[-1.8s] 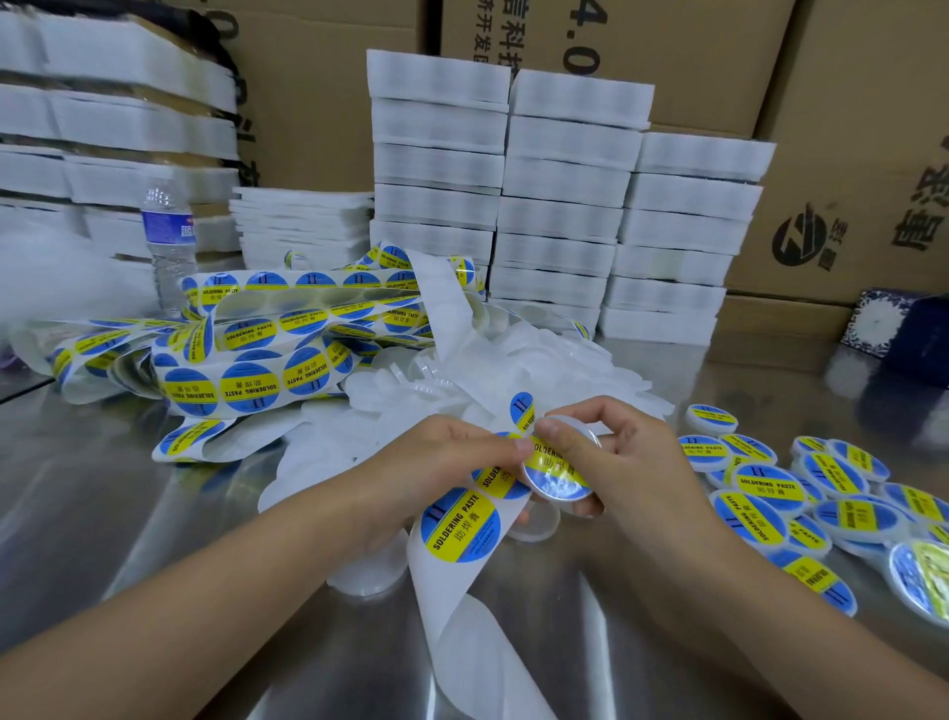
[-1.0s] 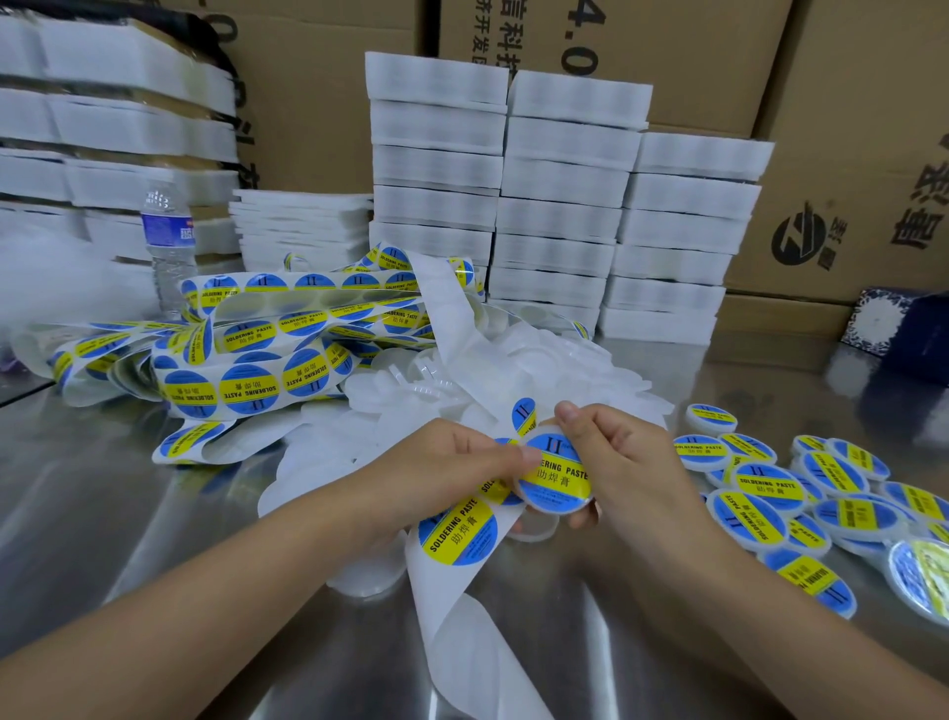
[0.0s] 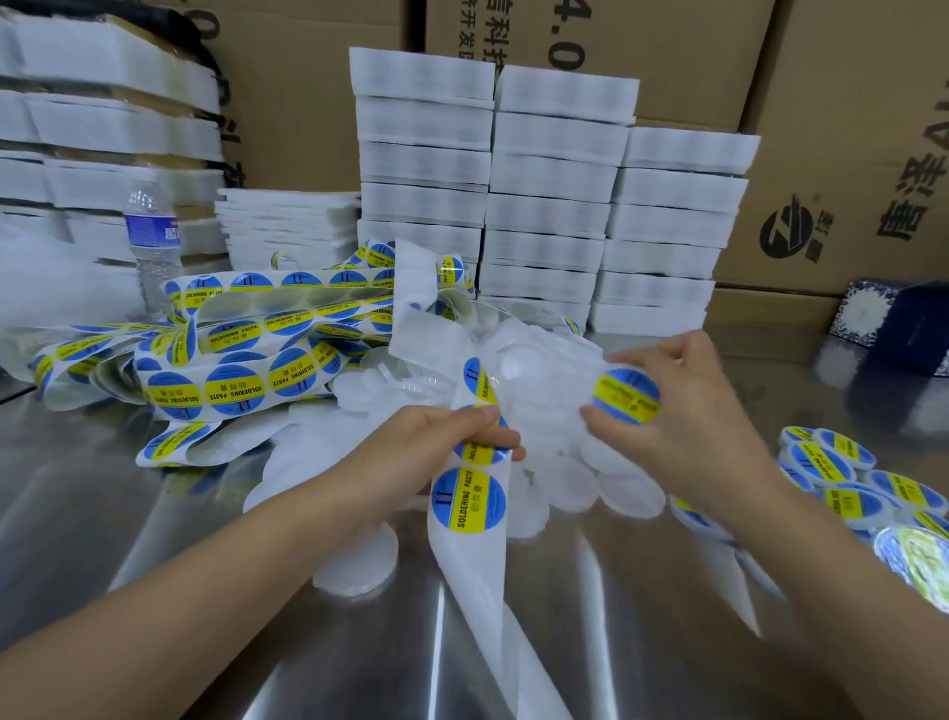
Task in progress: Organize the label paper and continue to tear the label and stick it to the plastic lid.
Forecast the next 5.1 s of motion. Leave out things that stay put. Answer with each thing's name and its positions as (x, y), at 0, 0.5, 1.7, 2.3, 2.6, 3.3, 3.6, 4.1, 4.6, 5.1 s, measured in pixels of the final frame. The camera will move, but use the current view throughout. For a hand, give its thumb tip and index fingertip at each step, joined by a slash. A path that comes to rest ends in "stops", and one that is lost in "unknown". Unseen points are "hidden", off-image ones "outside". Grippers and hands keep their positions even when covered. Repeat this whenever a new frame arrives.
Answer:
long backing strip of round labels: (469, 497) (479, 474) (496, 491) (468, 484) (427, 462) (419, 467) (424, 470) (452, 494) (458, 490) (447, 493)
round plastic lid with label: (626, 396) hidden (760, 483) stops
round plastic lid: hidden hidden hidden hidden hidden (497, 474) (503, 476) (529, 435) (520, 439) (501, 408)
round blue and yellow sticker: (467, 500) (479, 472) (492, 464) (467, 459) (486, 423) (523, 352) (517, 360) (561, 321) (556, 331) (551, 341)
round blue and yellow sticker: (480, 441) (475, 414) (500, 422) (466, 406) (435, 391) (431, 410) (435, 417) (470, 442) (462, 424) (466, 447)
round blue and yellow sticker: (479, 382) (466, 362) hidden (458, 349) (419, 338) (422, 352) (426, 353) (471, 378) (464, 368) (470, 373)
left hand: (504, 419)/(528, 449) (505, 495)/(516, 394) (531, 496)/(523, 488) (488, 380)/(499, 390) (435, 388)/(454, 371) (418, 418)/(464, 389) (420, 421)/(467, 400) (510, 425)/(505, 442) (485, 450)/(506, 419) (493, 416)/(493, 446)
right hand: (582, 410)/(604, 356) (708, 448)/(745, 409) (511, 461)/(497, 446) (504, 479)/(497, 482) (510, 486)/(503, 484) (491, 492)/(520, 381) (480, 501)/(515, 371) (505, 469)/(556, 347) (511, 448)/(566, 356) (587, 386)/(567, 362)

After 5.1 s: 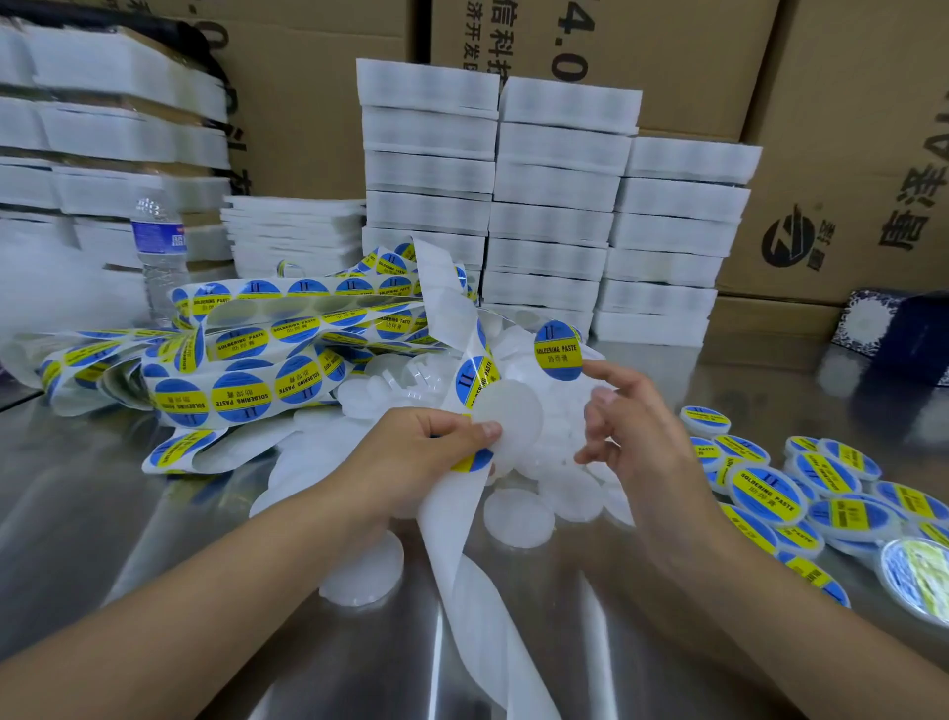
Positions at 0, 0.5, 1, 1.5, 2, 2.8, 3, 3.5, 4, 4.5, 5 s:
long backing strip of round labels: (452, 502) (453, 503) (452, 504) (454, 503) (452, 501) (457, 528) (460, 534) (464, 555) stops
round plastic lid: (507, 417) (511, 421) (514, 421) (514, 420) (511, 418) (535, 453) (540, 461) (540, 480) (542, 489) stops
round blue and yellow sticker: (558, 350) (527, 408) (517, 419) (515, 420) (510, 418) (535, 451) (539, 461) (540, 479) (541, 489) stops
round blue and yellow sticker: (472, 456) (474, 461) (473, 459) (473, 458) (471, 457) (488, 480) (486, 480) (480, 481) stops
round blue and yellow sticker: (476, 382) (483, 384) (483, 384) (483, 383) (482, 381) (505, 407) (509, 415) (516, 432) stops
left hand: (498, 425)/(498, 455) (507, 427)/(513, 448) (509, 426)/(516, 444) (507, 425)/(513, 448) (501, 422)/(509, 449) (536, 466)/(515, 491) (544, 492)/(511, 502) (551, 538)/(513, 530) stops
right hand: (593, 396)/(573, 372) (606, 380)/(555, 415) (589, 388)/(542, 421) (587, 387)/(538, 421) (600, 385)/(549, 403) (528, 453)/(515, 428) (517, 444)/(510, 437) (498, 488)/(511, 478) (504, 455)/(512, 481) (518, 439)/(520, 487) (530, 427)/(529, 490)

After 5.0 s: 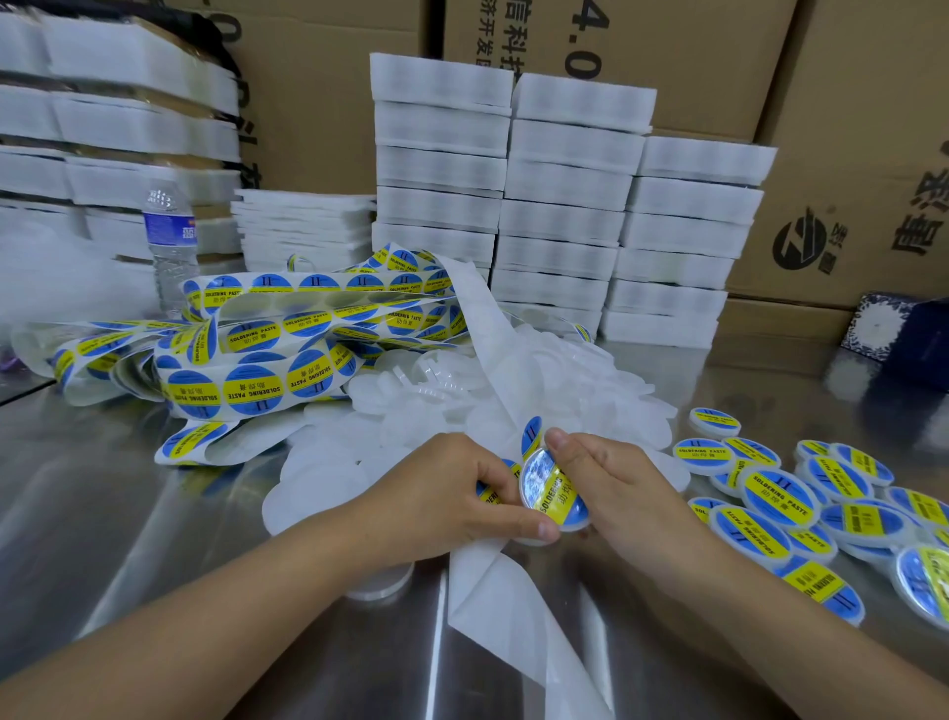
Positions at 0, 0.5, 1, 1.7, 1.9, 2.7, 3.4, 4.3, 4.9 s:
long backing strip of round labels: (474, 557) (475, 556) (476, 554) (503, 476) (502, 477) (518, 502) (531, 532) (480, 511) (465, 497)
round plastic lid: (558, 487) (559, 486) (562, 484) (689, 434) (719, 468) (795, 552) stops
round blue and yellow sticker: (558, 487) (559, 486) (562, 484) (689, 434) (719, 468) (795, 551) stops
round blue and yellow sticker: (494, 485) (495, 485) (494, 480) (485, 411) (487, 412) (510, 446) (512, 473) (480, 556) (540, 570)
round blue and yellow sticker: (531, 435) (532, 434) (532, 432) (470, 355) (475, 352) (510, 384) (523, 415) (486, 480) (465, 462)
left hand: (568, 535)/(522, 531) (567, 527)/(531, 528) (565, 527)/(535, 528) (499, 429)/(523, 389) (498, 432)/(532, 383) (528, 476)/(538, 385) (560, 495)/(565, 388) (486, 455)/(525, 416) (464, 435)/(498, 413)
right hand: (544, 425)/(543, 489) (554, 420)/(547, 486) (511, 456)/(537, 489) (684, 367)/(727, 440) (697, 409)/(744, 451) (537, 454)/(538, 418) (536, 464)/(533, 451) (485, 531)/(488, 531) (550, 439)/(568, 525)

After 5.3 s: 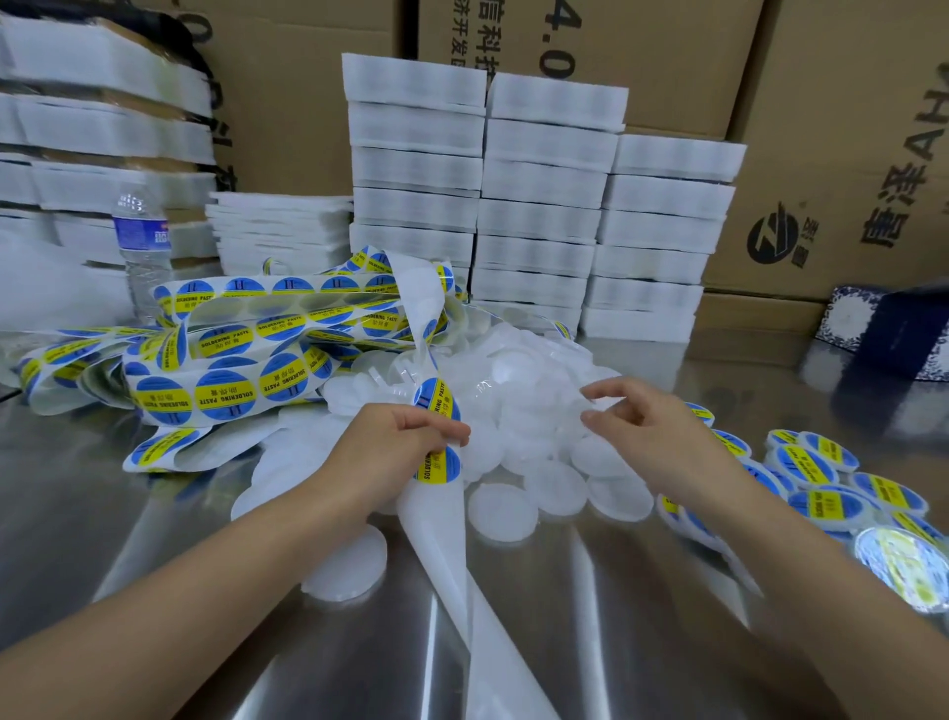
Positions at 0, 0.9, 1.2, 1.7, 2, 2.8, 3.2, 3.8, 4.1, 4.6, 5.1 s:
long backing strip of round labels: (434, 497) (436, 501) (442, 502) (460, 509) (461, 509) (450, 499) (450, 499) (446, 492) (441, 491) (444, 495) (461, 500)
round plastic lid: (503, 512) (508, 496) (513, 441) (512, 454) (509, 435) (497, 417) (497, 416) (492, 411) (491, 408) (499, 413) (521, 424)
round blue and yellow sticker: (503, 485) (515, 377) (565, 344) (552, 352) (559, 347) (509, 410) (500, 417) (495, 412) (492, 409) (498, 413) (520, 422)
round blue and yellow sticker: (436, 462) (439, 465) (444, 462) (460, 471) (461, 469) (451, 462) (451, 460) (448, 458) (443, 452) (447, 458) (463, 473)
left hand: (437, 434)/(472, 429) (443, 435)/(477, 435) (474, 443)/(486, 414) (508, 461)/(513, 444) (503, 455)/(500, 464) (486, 422)/(483, 447) (487, 420)/(485, 446) (483, 416)/(480, 441) (479, 412)/(475, 440) (486, 415)/(482, 441) (502, 426)/(512, 448)
right hand: (577, 410)/(573, 402) (485, 512)/(500, 388) (502, 465)/(546, 355) (509, 448)/(542, 359) (520, 419)/(550, 361) (591, 371)/(535, 419) (584, 372)/(530, 425) (578, 376)/(513, 421) (577, 378)/(514, 418) (586, 383)/(533, 411) (508, 437)/(512, 389)

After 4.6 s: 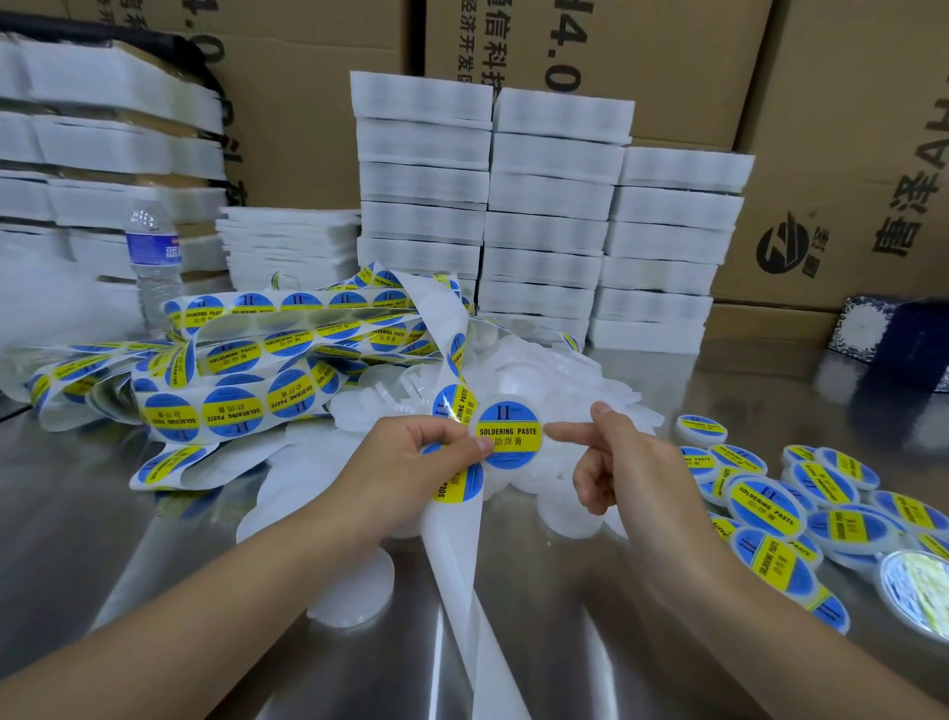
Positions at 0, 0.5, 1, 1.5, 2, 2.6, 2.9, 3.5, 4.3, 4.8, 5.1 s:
long backing strip of round labels: (452, 517) (470, 523) (483, 535) (506, 542) (498, 544) (493, 523) (491, 520) (489, 519) (480, 543) (464, 519) (456, 522)
round plastic lid: (509, 434) (532, 448) (543, 462) (555, 481) (553, 488) (591, 426) hidden hidden (735, 496) stops
round blue and yellow sticker: (509, 435) (532, 446) (545, 462) (556, 481) (553, 488) (592, 425) hidden hidden (735, 495) stops
round blue and yellow sticker: (455, 478) (472, 495) (485, 514) (506, 536) (496, 537) (492, 503) (488, 498) (489, 499) (483, 517) (466, 542) (460, 527)
left hand: (495, 433)/(491, 461) (512, 447)/(522, 468) (518, 463)/(534, 489) (509, 464)/(539, 511) (533, 497)/(546, 513) (535, 473)/(551, 474) (502, 503)/(534, 458) (505, 501)/(521, 442) (505, 516)/(542, 484) (492, 469)/(493, 384) (453, 468)/(490, 415)
right hand: (597, 401)/(543, 430) (518, 459)/(521, 407) (491, 496)/(520, 449) (506, 463)/(554, 479) (554, 418)/(559, 495) (556, 454)/(579, 385) (681, 462)/(746, 478) (653, 418)/(662, 417) (508, 508)/(499, 502) (488, 528)/(479, 532) (486, 504)/(507, 551)

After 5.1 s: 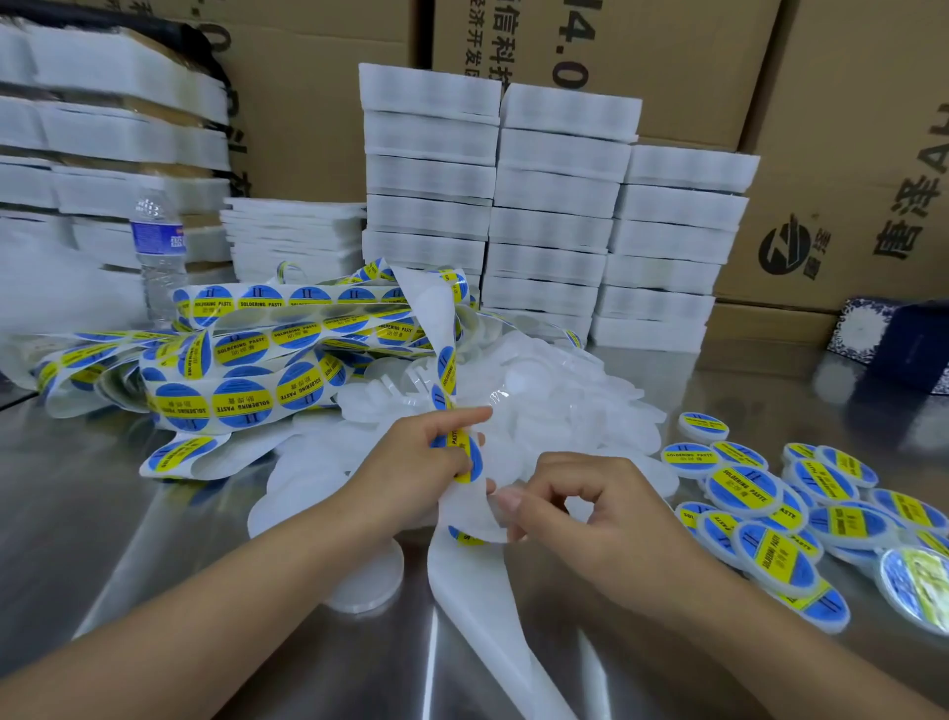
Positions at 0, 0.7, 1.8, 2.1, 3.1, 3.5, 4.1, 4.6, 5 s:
long backing strip of round labels: (464, 512) (468, 504) (469, 526) (472, 519) (465, 506) (465, 505) (464, 506) (474, 513) (498, 532)
round plastic lid: (573, 503) (573, 503) (531, 470) (527, 451) (524, 435) (523, 433) (518, 434) (535, 454) (551, 473)
round blue and yellow sticker: (473, 515) hidden (563, 335) (543, 348) (533, 430) (524, 433) (518, 435) (535, 453) (552, 473)
left hand: (460, 460)/(499, 407) (467, 460)/(499, 431) (525, 465)/(511, 490) (515, 449)/(505, 480) (514, 438)/(507, 458) (513, 437)/(507, 459) (508, 436)/(503, 462) (526, 453)/(517, 475) (544, 481)/(534, 503)
right hand: (499, 493)/(518, 539) (560, 480)/(569, 420) (503, 511)/(540, 373) (518, 484)/(534, 377) (593, 392)/(555, 432) (587, 395)/(542, 432) (588, 398)/(537, 428) (562, 403)/(551, 394) (500, 511)/(514, 424)

